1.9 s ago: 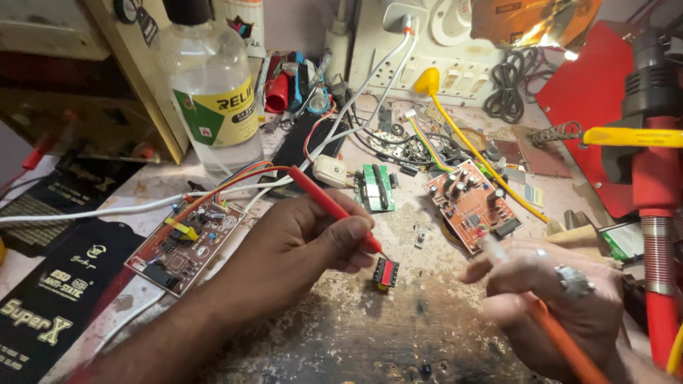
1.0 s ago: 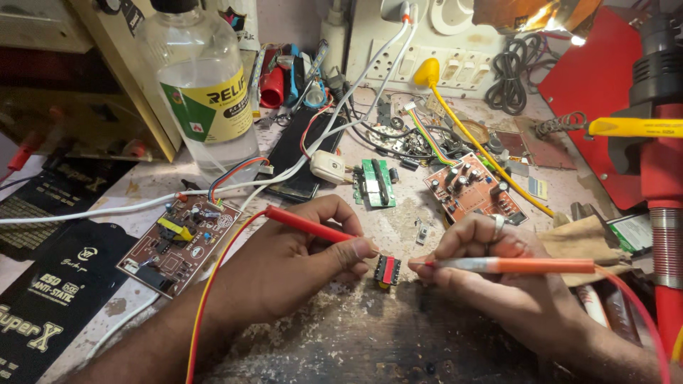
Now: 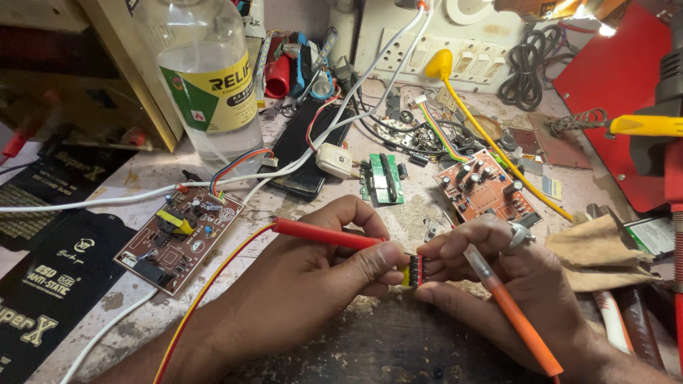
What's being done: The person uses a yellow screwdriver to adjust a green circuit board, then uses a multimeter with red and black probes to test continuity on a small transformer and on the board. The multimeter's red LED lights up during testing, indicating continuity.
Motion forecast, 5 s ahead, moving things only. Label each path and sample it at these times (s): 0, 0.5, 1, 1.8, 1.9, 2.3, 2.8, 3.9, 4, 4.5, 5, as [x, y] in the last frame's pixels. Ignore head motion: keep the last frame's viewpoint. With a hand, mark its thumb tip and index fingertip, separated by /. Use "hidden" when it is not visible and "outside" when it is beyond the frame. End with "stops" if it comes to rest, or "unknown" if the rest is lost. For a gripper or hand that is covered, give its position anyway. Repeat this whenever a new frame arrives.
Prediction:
red test probe: [329, 236] [335, 247] [335, 248] [334, 247] [334, 248] [339, 250] stops
orange test probe with LED: [509, 305] [492, 305] [487, 306] [482, 304] [486, 302] [527, 271] [522, 269] [513, 273] [513, 274] [523, 271] [520, 270]
left hand: [393, 244]/[385, 246] [393, 264]/[377, 257] [392, 266]/[380, 256] [390, 266]/[382, 253] stops
right hand: [434, 296]/[447, 257] [426, 295]/[430, 260] [422, 293]/[423, 260] [426, 297]/[420, 250] [434, 289]/[421, 245] [461, 263]/[453, 249] [455, 265]/[455, 253] [450, 273]/[449, 259] [451, 275]/[450, 261] [453, 269]/[454, 252] [455, 267]/[457, 253]

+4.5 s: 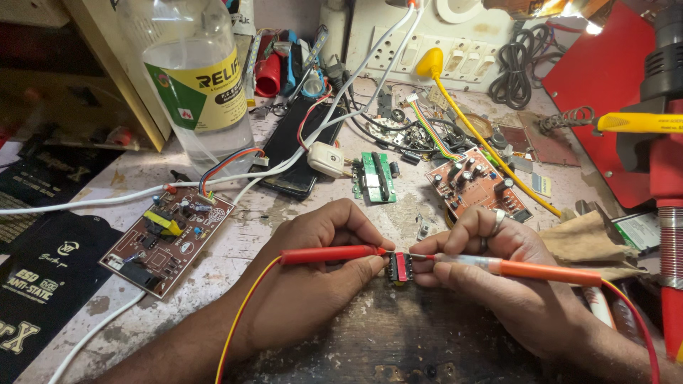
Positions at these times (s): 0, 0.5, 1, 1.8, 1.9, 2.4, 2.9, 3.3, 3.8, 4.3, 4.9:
red test probe: [332, 254] [332, 252] [325, 249] [328, 250] [326, 250] [326, 249] [325, 248] stops
orange test probe with LED: [514, 268] [512, 266] [511, 269] [510, 266] [510, 266] [508, 263] [502, 260] [508, 256] [510, 261] stops

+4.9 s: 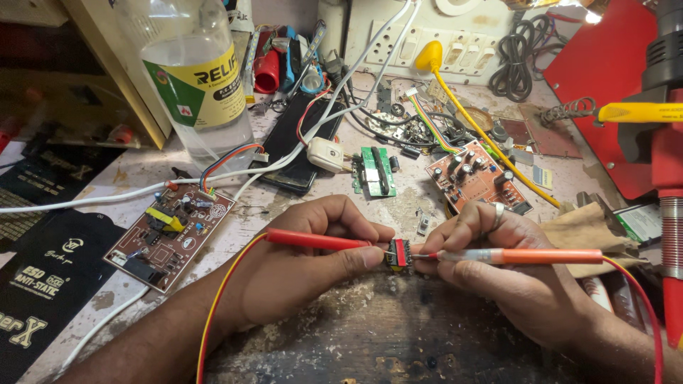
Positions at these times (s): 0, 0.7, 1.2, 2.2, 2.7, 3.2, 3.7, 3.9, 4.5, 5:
red test probe: [321, 241] [321, 242] [320, 240] [321, 245] [297, 220] [323, 242] [348, 257] [352, 270] [355, 274] [350, 271]
orange test probe with LED: [514, 256] [511, 258] [511, 256] [533, 264] [532, 276] [530, 290] [528, 305] [529, 308] [536, 323] [530, 324]
small red and yellow transformer: [398, 254] [398, 255] [400, 255] [400, 255] [476, 352] [445, 301] [423, 264] [419, 271] [417, 282] [418, 284]
left hand: [379, 256]/[375, 245] [374, 258]/[371, 248] [374, 255]/[371, 246] [374, 261]/[369, 249] [358, 221]/[355, 213] [401, 265]/[402, 288] [406, 306]/[401, 235] [414, 304]/[416, 250] [412, 307]/[402, 265] [405, 307]/[402, 270]
right hand: [452, 265]/[452, 249] [451, 268]/[449, 253] [451, 269]/[450, 254] [463, 244]/[455, 229] [457, 339]/[482, 297] [450, 350]/[492, 333] [446, 289]/[481, 268] [448, 298]/[483, 265] [438, 303]/[489, 290] [438, 314]/[479, 285]

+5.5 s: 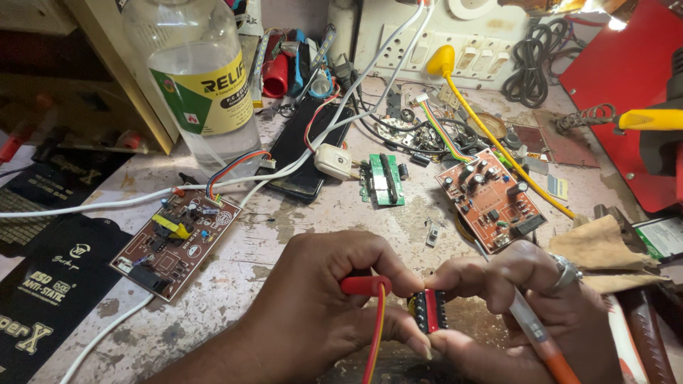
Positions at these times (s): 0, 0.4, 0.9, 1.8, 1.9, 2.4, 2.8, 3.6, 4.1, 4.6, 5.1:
red test probe: [361, 286] [348, 258] [346, 258] [367, 299] [369, 298] [370, 297] [374, 293] [320, 273] [318, 220] [350, 251] [353, 254]
orange test probe with LED: [545, 348] [553, 319] [563, 311] [557, 313] [558, 318] [557, 322] [512, 323] [520, 302] [516, 301] [510, 300] [505, 303]
small red and yellow transformer: [428, 310] [429, 294] [434, 286] [435, 278] [435, 279] [434, 285] [403, 272] [396, 273] [390, 275] [398, 269] [399, 272]
left hand: [420, 334]/[403, 297] [428, 312]/[426, 257] [414, 309]/[418, 267] [421, 315]/[420, 259] [422, 314]/[419, 263] [420, 318]/[419, 271] [374, 288]/[396, 252] [400, 274]/[379, 274] [379, 254]/[373, 249] [397, 282]/[386, 258] [393, 285]/[383, 262]
right hand: [446, 336]/[490, 301] [452, 307]/[480, 278] [462, 299]/[491, 273] [458, 304]/[488, 269] [464, 311]/[496, 276] [461, 312]/[493, 278] [435, 307]/[457, 283] [454, 294]/[460, 271] [452, 300]/[459, 289] [448, 298]/[456, 286] [444, 297]/[454, 284]

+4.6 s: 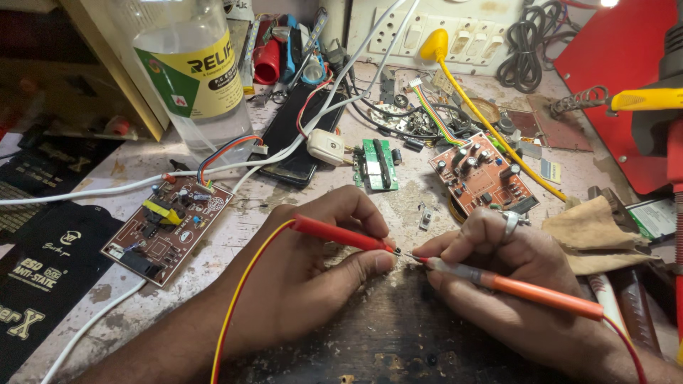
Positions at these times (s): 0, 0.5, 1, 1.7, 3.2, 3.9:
left hand: [391, 266]/[380, 243] [387, 269]/[376, 247] [384, 270]/[373, 250] [384, 267]/[376, 245] [374, 275]/[369, 255] [376, 273]/[373, 254]

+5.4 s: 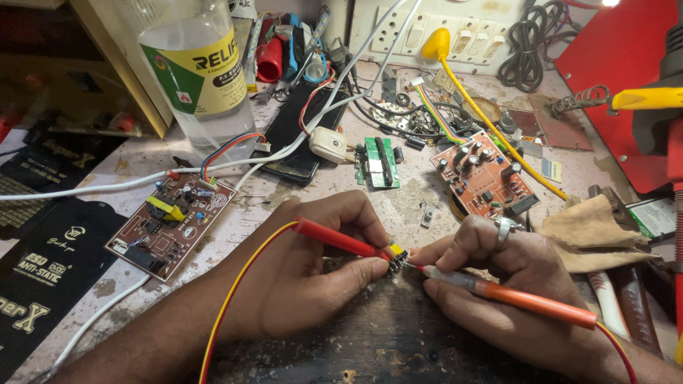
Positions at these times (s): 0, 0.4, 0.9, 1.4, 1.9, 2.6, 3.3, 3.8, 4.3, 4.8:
orange test probe with LED: [501, 293] [503, 299] [500, 299] [506, 302] [479, 307] [479, 302] [496, 299] [496, 298] [489, 300] [484, 301]
right hand: [439, 288]/[447, 278] [436, 297]/[448, 282] [435, 297]/[447, 285] [434, 299]/[450, 287] [420, 314]/[430, 298] [420, 309]/[428, 293] [436, 301]/[446, 288] [436, 300]/[446, 288] [431, 302]/[442, 287] [428, 305]/[441, 287]

